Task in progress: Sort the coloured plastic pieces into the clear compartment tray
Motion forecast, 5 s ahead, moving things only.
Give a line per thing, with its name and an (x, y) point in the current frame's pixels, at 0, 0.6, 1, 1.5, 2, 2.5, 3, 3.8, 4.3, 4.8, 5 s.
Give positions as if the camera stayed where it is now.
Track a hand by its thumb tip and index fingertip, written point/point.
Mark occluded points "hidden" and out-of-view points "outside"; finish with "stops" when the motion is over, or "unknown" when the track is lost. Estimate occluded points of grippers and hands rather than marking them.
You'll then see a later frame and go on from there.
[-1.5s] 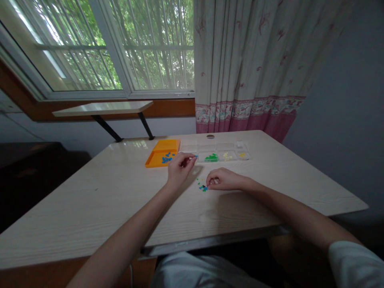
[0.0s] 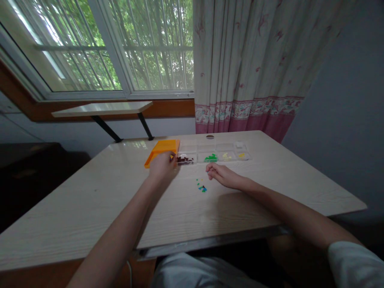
small blue plastic piece: (206, 179) (206, 174) (207, 174) (197, 160) (195, 158) (196, 158) (168, 152) hidden hidden hidden hidden
small blue plastic piece: (205, 190) (205, 190) (205, 190) (206, 189) (207, 188) (207, 186) (207, 187) (205, 171) (205, 172) (201, 162) (194, 156)
left hand: (177, 158)/(177, 158) (206, 178)/(206, 178) (205, 177)/(206, 178) (196, 163)/(197, 162) (194, 162)/(195, 160) (194, 162)/(195, 161) (171, 154)/(170, 154) (200, 172)/(201, 169) (203, 175)/(203, 173) (199, 165)/(199, 164) (194, 159)/(193, 158)
right hand: (210, 173)/(208, 174) (209, 175)/(208, 173) (208, 176)/(208, 173) (209, 191)/(204, 190) (211, 189)/(208, 187) (211, 187)/(209, 186) (211, 188)/(208, 187) (206, 174)/(206, 176) (207, 171)/(207, 175) (207, 179)/(206, 178) (209, 188)/(205, 188)

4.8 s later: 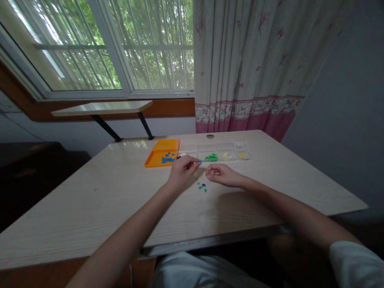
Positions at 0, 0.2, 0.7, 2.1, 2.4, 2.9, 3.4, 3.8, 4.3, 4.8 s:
small blue plastic piece: (201, 162) (195, 156) (195, 156) hidden hidden hidden hidden hidden hidden hidden
left hand: (200, 164)/(199, 164) (194, 158)/(193, 158) (194, 159)/(193, 158) (185, 157)/(181, 164) (193, 162)/(188, 168) (193, 163)/(189, 169) (195, 166)/(190, 172) (196, 167)/(191, 174) (200, 174)/(198, 177) (205, 182)/(204, 181)
right hand: (207, 178)/(207, 178) (210, 187)/(206, 188) (210, 188)/(206, 187) (210, 187)/(205, 186) (207, 190)/(202, 187) (206, 192)/(200, 192) (207, 188)/(204, 188) (208, 185)/(205, 185) (206, 181)/(207, 179) (207, 180)/(208, 177)

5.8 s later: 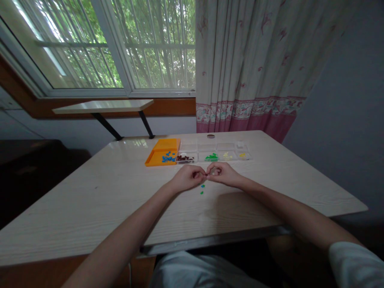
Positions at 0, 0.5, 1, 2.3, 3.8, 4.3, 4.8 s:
small dark brown plastic piece: (206, 174) (206, 172) (194, 153) hidden hidden hidden hidden
small yellow plastic piece: hidden hidden (202, 177) (206, 170) (220, 159) (219, 159) (226, 151)
left hand: (205, 177)/(205, 178) (203, 174)/(205, 175) (191, 156)/(192, 155) (205, 173)/(206, 176) (198, 181)/(198, 180) (199, 184)/(202, 186) (199, 174)/(200, 177)
right hand: (207, 178)/(208, 175) (207, 176)/(207, 172) (207, 180)/(203, 179) (209, 172)/(206, 171) (221, 160)/(220, 160) (221, 160)/(220, 159) (230, 153)/(228, 152)

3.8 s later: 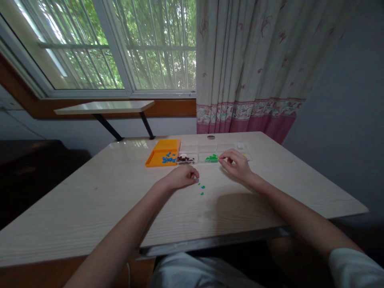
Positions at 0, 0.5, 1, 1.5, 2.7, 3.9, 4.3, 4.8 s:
small yellow plastic piece: (220, 160) (219, 160) (226, 152) (230, 152) hidden hidden hidden hidden
small blue plastic piece: (199, 182) hidden hidden hidden (206, 169) (197, 156) (189, 150) (166, 152)
left hand: (197, 182)/(198, 181) (199, 185)/(202, 187) (199, 175)/(200, 178) (201, 168)/(201, 173) (206, 171)/(205, 171) (195, 158)/(195, 156) (187, 153)/(187, 152) (166, 153)/(165, 153)
right hand: (221, 161)/(219, 161) (221, 161)/(220, 161) (230, 154)/(228, 153) (232, 154)/(230, 154) (209, 171)/(208, 170) (210, 186)/(203, 188) stops

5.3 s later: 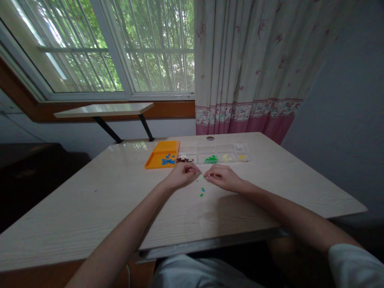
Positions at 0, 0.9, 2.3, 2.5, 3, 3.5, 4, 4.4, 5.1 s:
small green plastic piece: (204, 176) (205, 173) (216, 155) (216, 154) hidden hidden hidden hidden hidden
small green plastic piece: (197, 181) (197, 181) hidden hidden (204, 172) (205, 173) (218, 158) (219, 158) (217, 154)
left hand: (197, 172)/(199, 173) (206, 174)/(205, 176) (201, 190)/(205, 189) (202, 190)/(205, 190) (203, 173)/(203, 175) (204, 174)/(203, 176) (205, 198)/(199, 195) (205, 196)/(200, 193) (204, 189)/(201, 191)
right hand: (208, 178)/(205, 177) (209, 175)/(206, 174) (219, 157)/(218, 156) (219, 155)/(217, 154) (209, 173)/(207, 171) (207, 176)/(206, 174) (219, 160)/(218, 160) (221, 158)/(221, 158) (219, 156)/(219, 156)

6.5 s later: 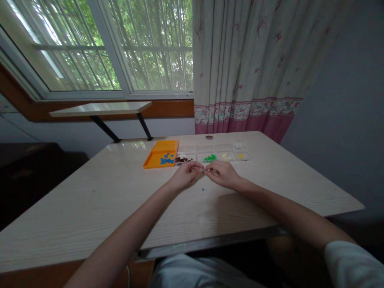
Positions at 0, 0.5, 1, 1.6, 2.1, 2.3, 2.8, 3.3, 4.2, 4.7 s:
small green plastic piece: (205, 170) (205, 170) (216, 157) (216, 155) (213, 154) hidden hidden hidden hidden hidden
small blue plastic piece: (203, 190) (203, 190) (203, 189) hidden hidden hidden (203, 173) (204, 170) (196, 159) (196, 160)
left hand: (205, 171)/(203, 170) (206, 171)/(204, 175) (203, 191)/(205, 189) (202, 181)/(203, 184) (202, 181)/(202, 183) (200, 178)/(201, 179) (202, 173)/(202, 175) (204, 171)/(203, 171) (195, 161)/(195, 161) (195, 161)/(195, 160)
right hand: (207, 172)/(206, 171) (207, 173)/(206, 171) (218, 159)/(216, 158) (220, 158)/(218, 156) (216, 156)/(214, 154) (211, 166)/(208, 165) (206, 174)/(205, 173) (207, 171)/(206, 171) (203, 186)/(196, 181) (203, 185)/(198, 183)

